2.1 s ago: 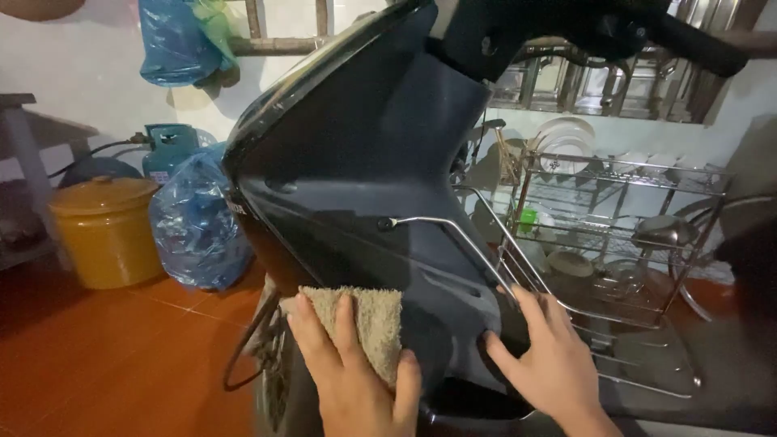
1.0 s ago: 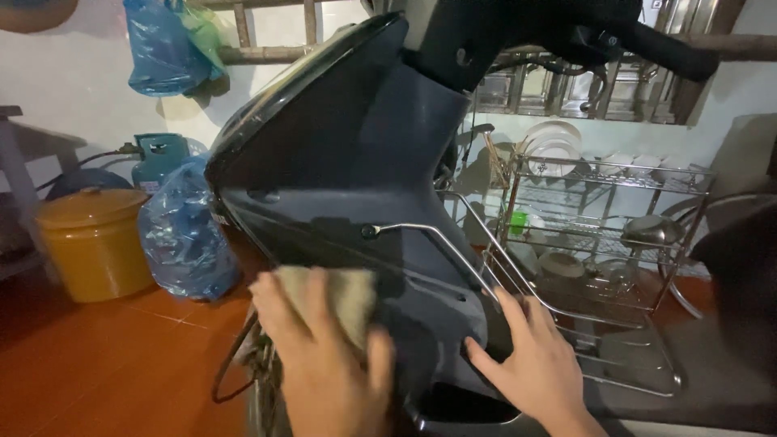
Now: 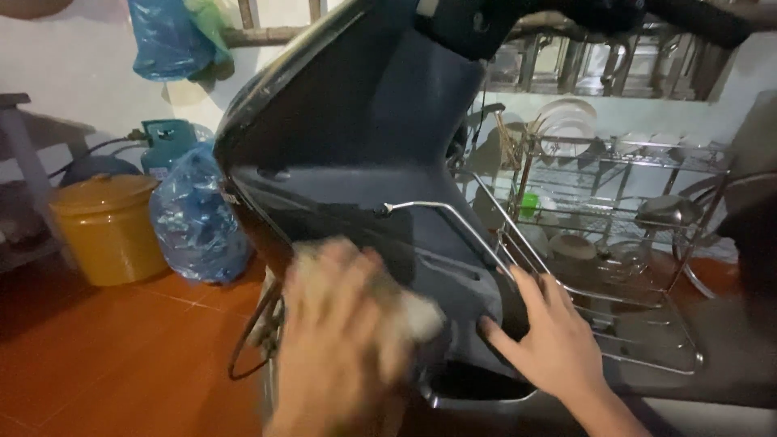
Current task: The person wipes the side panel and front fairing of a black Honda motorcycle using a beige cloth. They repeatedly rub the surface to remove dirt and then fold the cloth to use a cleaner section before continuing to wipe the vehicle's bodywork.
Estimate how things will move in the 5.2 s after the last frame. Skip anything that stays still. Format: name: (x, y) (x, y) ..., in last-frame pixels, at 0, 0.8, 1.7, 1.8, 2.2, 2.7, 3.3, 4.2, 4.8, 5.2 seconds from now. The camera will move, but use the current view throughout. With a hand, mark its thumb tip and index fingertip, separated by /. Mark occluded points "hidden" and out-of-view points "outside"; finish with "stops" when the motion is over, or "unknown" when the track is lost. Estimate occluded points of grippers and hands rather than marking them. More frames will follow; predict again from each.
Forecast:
beige cloth: (364, 297) (365, 285) (342, 269) (373, 296) (310, 246) (338, 273) (388, 316) (338, 300) (397, 353) (315, 287)
left hand: (400, 342)/(391, 289) (412, 336)/(405, 296) (385, 314)/(383, 278) (432, 351)/(424, 339) (347, 283)/(348, 241) (382, 314)/(381, 282) (442, 364)/(431, 359) (363, 325)/(343, 271) (455, 400)/(397, 318) (345, 301)/(285, 258)

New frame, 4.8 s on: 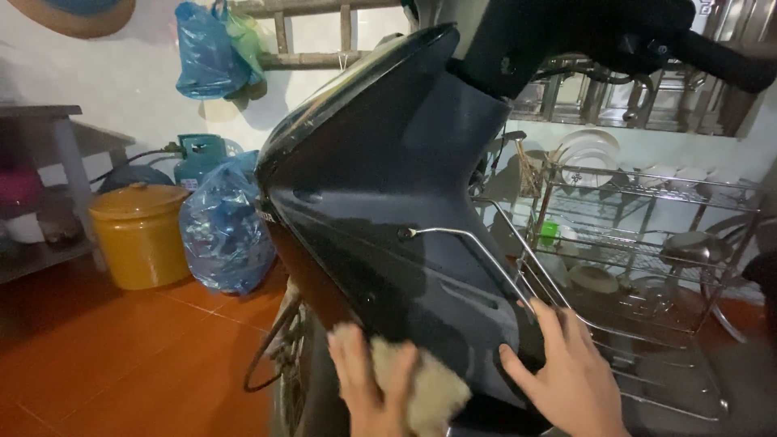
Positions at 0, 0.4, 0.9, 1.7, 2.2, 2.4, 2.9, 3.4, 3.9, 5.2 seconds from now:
beige cloth: (410, 379) (335, 307) (353, 321) (344, 299) (351, 294) (388, 353) (328, 281) (297, 264) (371, 349) (321, 247)
left hand: (467, 431)/(412, 343) (363, 322)/(309, 278) (368, 347)/(350, 283) (381, 329)/(335, 260) (386, 317)/(336, 251) (421, 400)/(375, 310) (350, 294)/(296, 242) (316, 283)/(314, 286) (375, 375)/(344, 296) (357, 284)/(352, 232)

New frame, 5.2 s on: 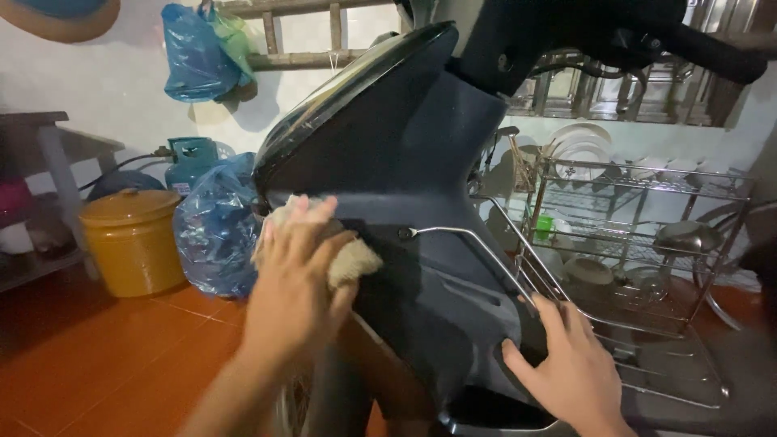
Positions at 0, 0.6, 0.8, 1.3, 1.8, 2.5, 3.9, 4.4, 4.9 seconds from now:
beige cloth: (323, 248) (371, 297) (363, 293) (348, 281) (326, 250) (402, 343) (396, 363) (341, 301) (321, 299)
left hand: (360, 283)/(354, 232) (409, 352)/(408, 314) (372, 337)/(390, 284) (362, 315)/(364, 258) (342, 273)/(340, 223) (440, 385)/(425, 306) (418, 378)/(410, 328) (356, 325)/(302, 272) (333, 310)/(301, 265)

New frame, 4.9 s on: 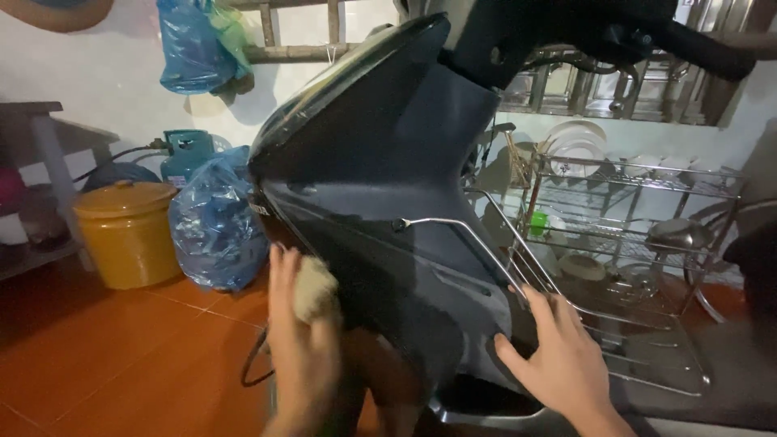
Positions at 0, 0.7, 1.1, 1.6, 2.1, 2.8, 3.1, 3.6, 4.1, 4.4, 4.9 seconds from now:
beige cloth: (313, 289) (342, 297) (364, 331) (391, 361) (395, 339) (444, 337) (469, 343) (470, 320) (474, 334) (470, 335) (470, 324)
left hand: (326, 299)/(294, 255) (352, 317)/(329, 262) (396, 347)/(354, 282) (391, 348)/(367, 306) (416, 374)/(396, 296) (427, 325)/(422, 261) (404, 267)/(444, 264) (421, 298)/(401, 243) (447, 305)/(451, 266) (455, 323)/(453, 266) (435, 315)/(416, 271)
right hand: (498, 338)/(522, 287) (501, 339)/(523, 285) (498, 337)/(521, 280) (497, 338)/(522, 286) (502, 338)/(524, 287) (495, 300)/(451, 290) (488, 318)/(469, 307) (504, 294)/(496, 306) (463, 332)/(452, 322) (481, 310)/(471, 325) (500, 294)/(485, 303)

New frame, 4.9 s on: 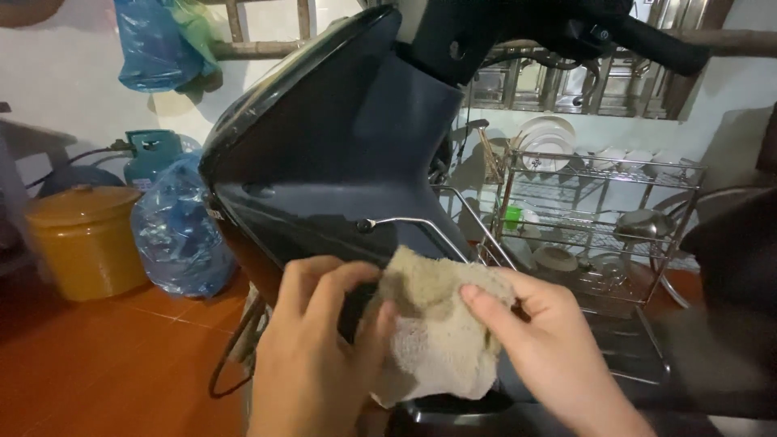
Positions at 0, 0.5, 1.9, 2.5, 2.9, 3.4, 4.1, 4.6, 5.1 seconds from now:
beige cloth: (437, 328) (438, 330) (517, 346) (486, 339) (467, 344) (328, 320) (469, 332) (491, 340) (524, 315)
left hand: (401, 321)/(380, 276) (446, 329)/(430, 294) (443, 372)/(449, 293) (425, 325)/(422, 356) (395, 299)/(417, 292) (287, 177)/(351, 279) (346, 266)/(371, 276) (412, 338)/(415, 351) (422, 339)/(495, 349)
right hand: (467, 294)/(454, 304) (449, 348)/(416, 306) (570, 229)/(557, 269) (577, 223)/(543, 248) (564, 229)/(542, 265) unknown

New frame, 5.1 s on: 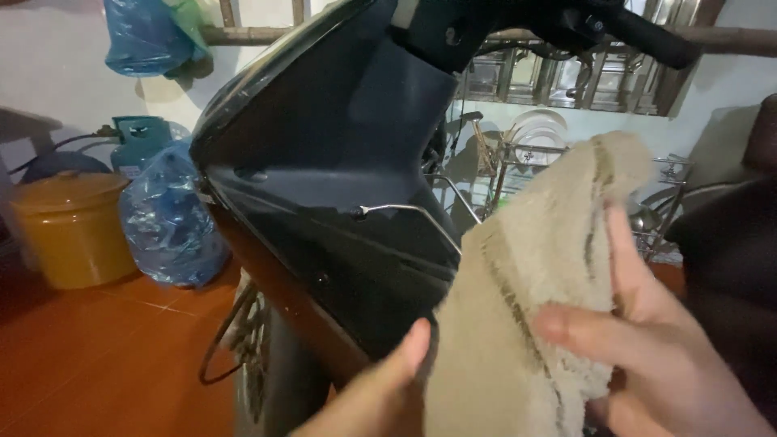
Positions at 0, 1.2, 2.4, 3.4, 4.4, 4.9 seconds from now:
beige cloth: (522, 297) (395, 306) (418, 334) (454, 373) (439, 387) (448, 365)
left hand: (423, 320)/(493, 331) (229, 211)/(249, 218) (252, 236)/(232, 240) (414, 330)/(459, 295) (439, 330)/(454, 320) (416, 371)/(409, 343)
right hand: (541, 308)/(615, 212) (557, 265)/(547, 236) (543, 244)/(548, 252) (454, 312)/(434, 314) (451, 312)/(429, 344) (467, 316)/(449, 298)

